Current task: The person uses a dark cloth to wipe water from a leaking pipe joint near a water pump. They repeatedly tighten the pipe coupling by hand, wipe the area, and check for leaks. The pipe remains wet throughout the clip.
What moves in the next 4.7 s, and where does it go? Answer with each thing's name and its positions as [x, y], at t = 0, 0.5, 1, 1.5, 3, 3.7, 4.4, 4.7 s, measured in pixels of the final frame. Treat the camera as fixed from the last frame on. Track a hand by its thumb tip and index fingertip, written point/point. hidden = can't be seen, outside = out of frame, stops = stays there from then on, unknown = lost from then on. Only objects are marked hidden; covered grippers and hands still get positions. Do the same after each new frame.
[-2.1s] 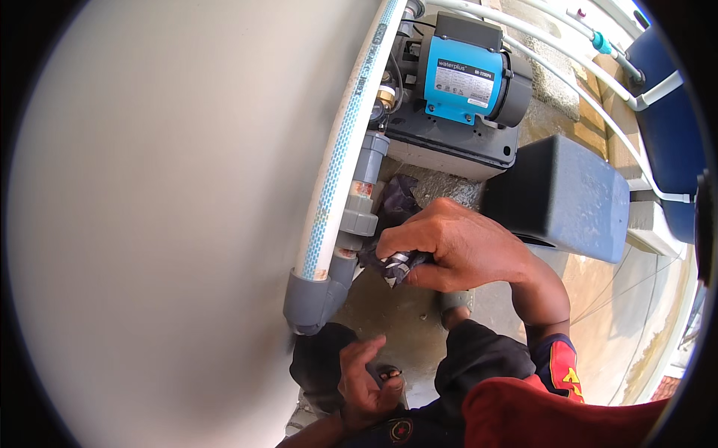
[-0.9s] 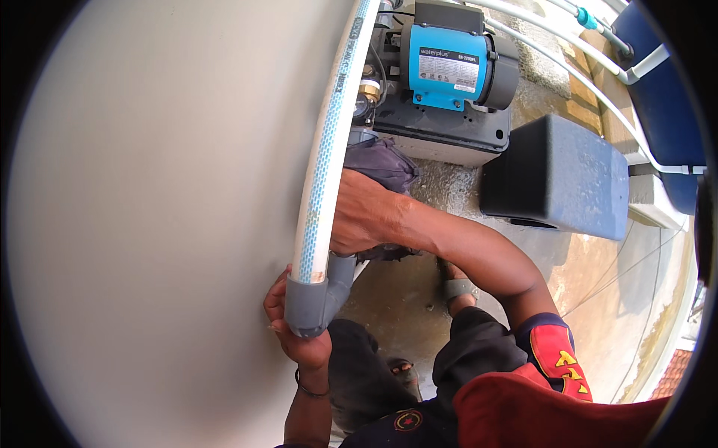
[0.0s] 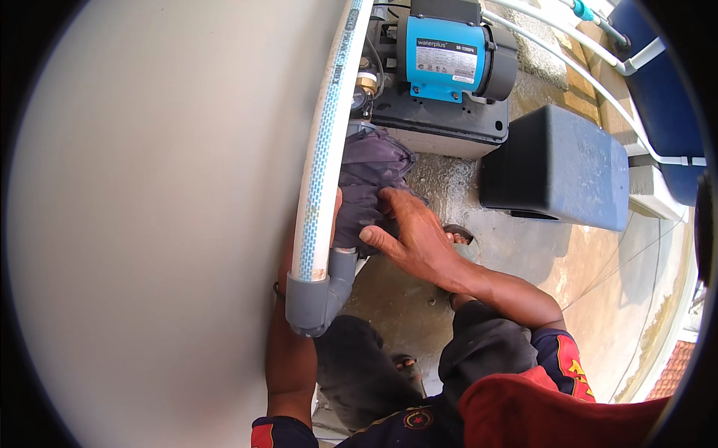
dark purple cloth: [370, 179] [371, 177] [370, 198] [371, 181] [376, 175] [372, 183] stops
left hand: [337, 187]/[331, 199] [326, 186]/[319, 186] [333, 213]/[315, 196] [334, 206]/[324, 195] [328, 206]/[331, 188] [308, 207]/[324, 191] [333, 187]/[333, 187] [329, 200]/[329, 199]
right hand: [360, 233]/[387, 192] [333, 209]/[348, 197] [380, 260]/[398, 238] [392, 173]/[407, 156] [324, 210]/[332, 206] [325, 222]/[337, 225] [318, 220]/[325, 199] [322, 220]/[331, 184]

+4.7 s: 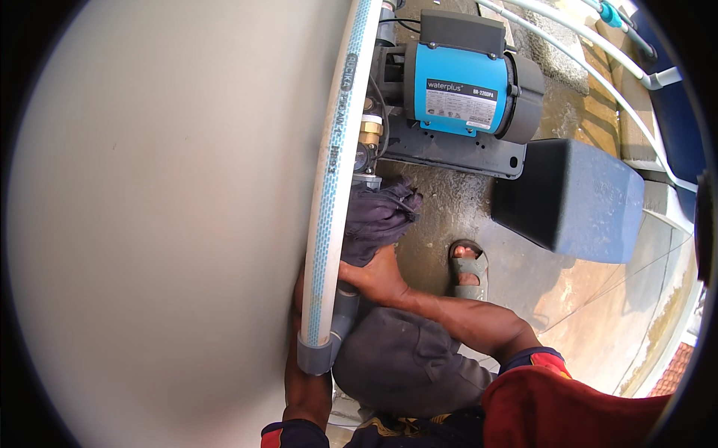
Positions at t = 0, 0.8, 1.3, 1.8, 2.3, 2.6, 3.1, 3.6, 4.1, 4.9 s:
dark purple cloth: [377, 218] [375, 221] [386, 214] [395, 219] [428, 229] [432, 214] [408, 280] stops
left hand: [340, 241]/[340, 230] [360, 249]/[327, 218] [366, 232]/[355, 224] [368, 222]/[366, 213] [313, 275]/[349, 238] [322, 274]/[354, 244] [341, 246]/[365, 228] [324, 259]/[344, 237] [370, 244]/[378, 215] [414, 253]/[388, 240]
right hand: [334, 264]/[342, 223] [377, 254]/[334, 242] [362, 266]/[349, 234] [356, 258]/[359, 235] [455, 232]/[454, 238] [417, 267]/[433, 250] [413, 250]/[365, 231] [374, 258]/[326, 244] [401, 250]/[372, 222] [394, 255]/[343, 237]

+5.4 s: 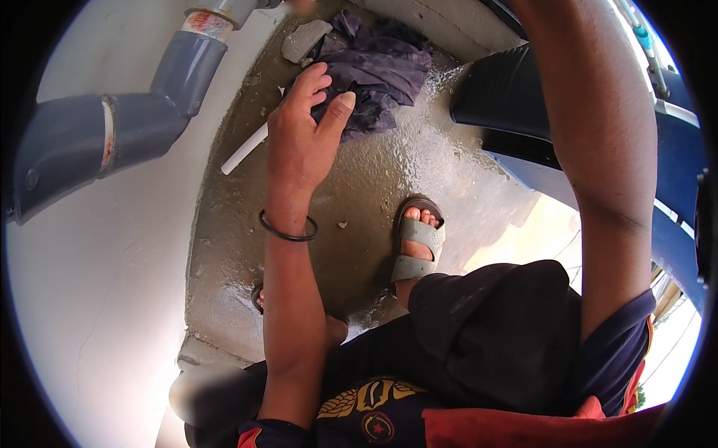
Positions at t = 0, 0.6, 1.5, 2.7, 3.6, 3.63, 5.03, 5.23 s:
dark purple cloth: [372, 76] [372, 76] [372, 76] [372, 76] [348, 74] [350, 75] [378, 67] [344, 28]
grey PVC coupling nut: hidden outside outside [236, 17] outside stops
left hand: [352, 96]/[322, 69] [47, 210]/[49, 150] unknown
right hand: [318, 2]/outside [280, 35]/outside [211, 54]/[190, 24] [288, 27]/[214, 5] outside outside [358, 33]/outside outside

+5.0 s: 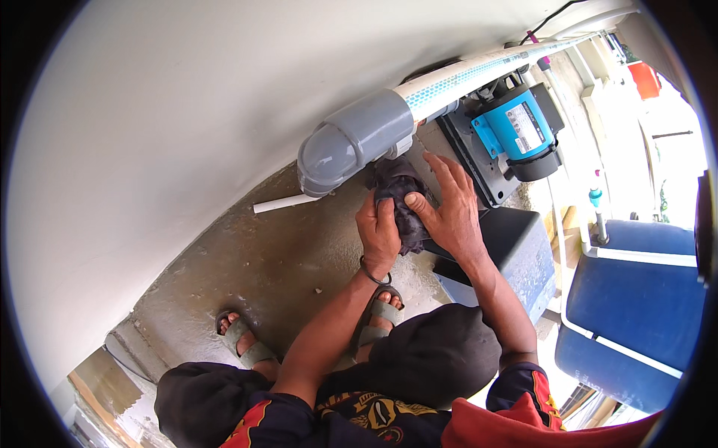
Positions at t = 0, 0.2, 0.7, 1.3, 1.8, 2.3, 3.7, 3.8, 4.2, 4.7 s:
dark purple cloth: [404, 204] [411, 189] [397, 150] [382, 201] [379, 205] [376, 198] [383, 177] stops
grey PVC coupling nut: [401, 146] [401, 146] [401, 146] [401, 146] [401, 146] [401, 146] [337, 134] [339, 136] [338, 138] [366, 134]
left hand: [391, 200]/[392, 195] [424, 216]/[397, 185] [320, 188]/[362, 156] [345, 181]/[386, 170] [350, 182]/[368, 197] [359, 194]/[341, 187] [317, 81]/[322, 112] [321, 88]/[327, 119] [316, 100]/[313, 127] [343, 93]/[323, 109]
right hand: [410, 189]/[432, 154] [433, 174]/[439, 156] [356, 195]/[355, 169] [377, 209]/[386, 173] [378, 194]/[385, 192] [379, 192]/[389, 176] [343, 105]/[343, 123] [343, 105]/[346, 123] [352, 105]/[351, 116] [365, 106]/[363, 109]

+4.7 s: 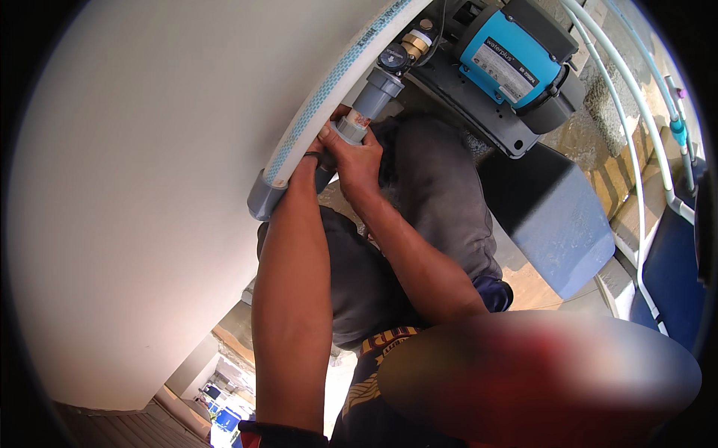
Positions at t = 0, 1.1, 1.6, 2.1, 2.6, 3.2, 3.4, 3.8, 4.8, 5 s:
grey PVC coupling nut: [349, 132] [348, 131] [350, 128] [355, 142] hidden hidden hidden hidden [350, 156] [341, 157]
left hand: [327, 95]/[328, 104] [343, 100]/[332, 102] [342, 96]/[332, 93] [352, 93]/[339, 98] [369, 99]/[350, 117] [364, 99]/[352, 116] [364, 100]/[353, 117] [366, 99]/[358, 115] [385, 128]/[362, 117] [407, 200]/[383, 173]
right hand: [321, 129]/[335, 116] [326, 126]/[337, 114] [334, 124]/[337, 114] [393, 108]/[346, 102] [375, 101]/[348, 105] [377, 97]/[357, 106] [375, 101]/[359, 111] [372, 101]/[356, 116] [370, 131]/[368, 134] [396, 188]/[395, 157]

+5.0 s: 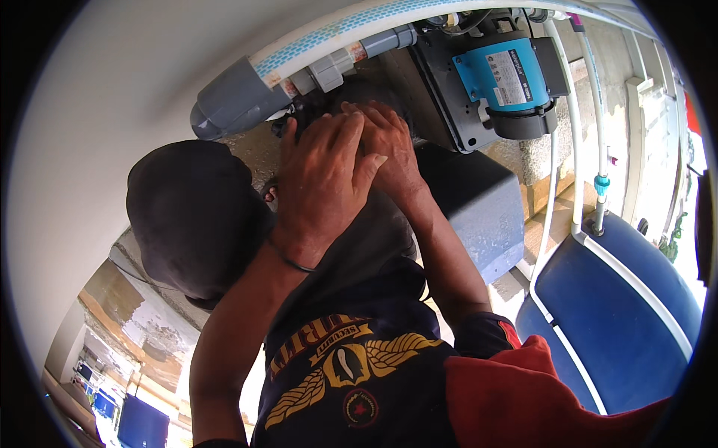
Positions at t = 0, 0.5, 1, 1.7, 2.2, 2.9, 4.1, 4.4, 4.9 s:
grey PVC coupling nut: [326, 73] [326, 73] [326, 73] hidden hidden [309, 55] [314, 69] stops
left hand: [372, 153]/[355, 115] [320, 214]/[310, 189] [331, 179]/[325, 170] [226, 109]/[251, 85] [236, 147]/[245, 81] [229, 153]/[255, 89] [203, 82]/[250, 53] [219, 75]/[279, 50] [230, 68]/[282, 48]
right hand: [338, 143]/[346, 112] [436, 199]/[380, 175] [377, 138]/[387, 94] [337, 102]/[340, 65] [342, 95]/[336, 55] [341, 87]/[329, 48] [332, 85]/[312, 40] [332, 86]/[314, 38] [329, 94]/[310, 39]

